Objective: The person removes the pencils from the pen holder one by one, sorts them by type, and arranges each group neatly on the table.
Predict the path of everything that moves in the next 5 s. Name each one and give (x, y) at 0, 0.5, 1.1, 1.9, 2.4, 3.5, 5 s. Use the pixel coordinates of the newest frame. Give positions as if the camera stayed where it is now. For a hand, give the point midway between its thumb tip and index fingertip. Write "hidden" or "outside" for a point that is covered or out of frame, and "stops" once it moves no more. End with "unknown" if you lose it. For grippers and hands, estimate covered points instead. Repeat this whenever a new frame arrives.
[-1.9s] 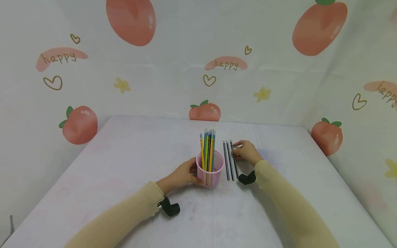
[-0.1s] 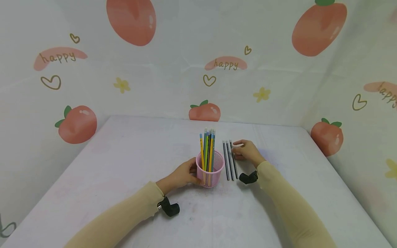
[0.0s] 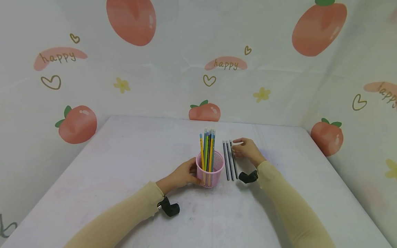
yellow pencil with blue cap: (211, 154) (211, 154) (211, 154) (211, 154) (211, 154) (198, 155) (199, 156)
right hand: (231, 145) (227, 135) (218, 133) (214, 137) (213, 138) (200, 149) (219, 135)

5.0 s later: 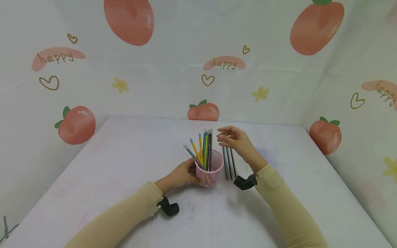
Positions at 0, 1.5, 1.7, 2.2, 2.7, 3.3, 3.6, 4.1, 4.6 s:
black and silver striped pencil: (211, 152) (211, 152) (211, 152) (211, 151) (216, 146) (223, 135) (230, 130) (239, 129) (241, 133)
right hand: (217, 134) (209, 145) (209, 145) (210, 143) (215, 136) (225, 126) (234, 120) (244, 114) (243, 119)

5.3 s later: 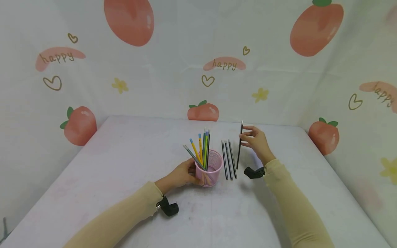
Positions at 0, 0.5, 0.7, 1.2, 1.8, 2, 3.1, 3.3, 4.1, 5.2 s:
black and silver striped pencil: (239, 145) (238, 151) (237, 155) (236, 157) (235, 158) (235, 158) (236, 158) (235, 162) stops
right hand: (240, 132) (236, 140) (235, 142) (234, 146) (234, 147) (233, 147) (234, 147) (234, 146) (229, 131) (208, 140)

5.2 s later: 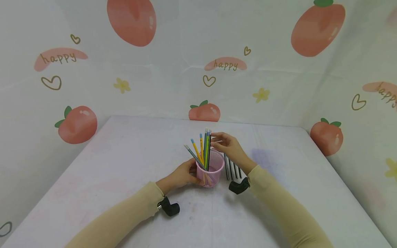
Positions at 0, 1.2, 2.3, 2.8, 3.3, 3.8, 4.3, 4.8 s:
black pencil: (210, 152) (211, 152) (221, 139) (234, 129) (244, 128) (248, 134) (248, 143) (247, 153)
right hand: (209, 140) (209, 144) (223, 128) (237, 115) (249, 113) (248, 119) (249, 128) (246, 138)

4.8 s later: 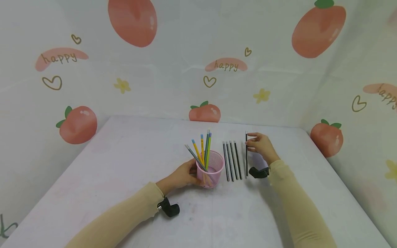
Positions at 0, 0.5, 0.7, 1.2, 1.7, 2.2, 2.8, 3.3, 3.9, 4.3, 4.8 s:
right hand: (246, 139) (242, 145) (242, 146) (240, 147) (239, 147) (239, 147) (239, 148) (239, 148) (240, 148) (241, 147) (239, 137)

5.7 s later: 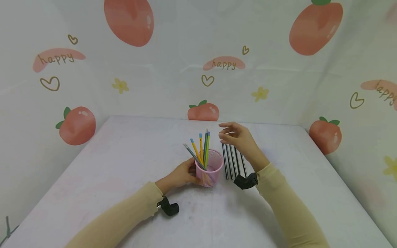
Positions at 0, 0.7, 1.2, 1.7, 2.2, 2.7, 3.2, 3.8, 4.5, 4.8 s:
teal pencil with white eraser: (196, 158) (196, 158) (196, 158) (196, 159) (197, 160) (200, 156) (211, 144) (232, 127) (247, 128) (248, 133)
right hand: (218, 131) (197, 149) (194, 154) (192, 156) (193, 160) (197, 154) (208, 137) (232, 119) (247, 117) (248, 120)

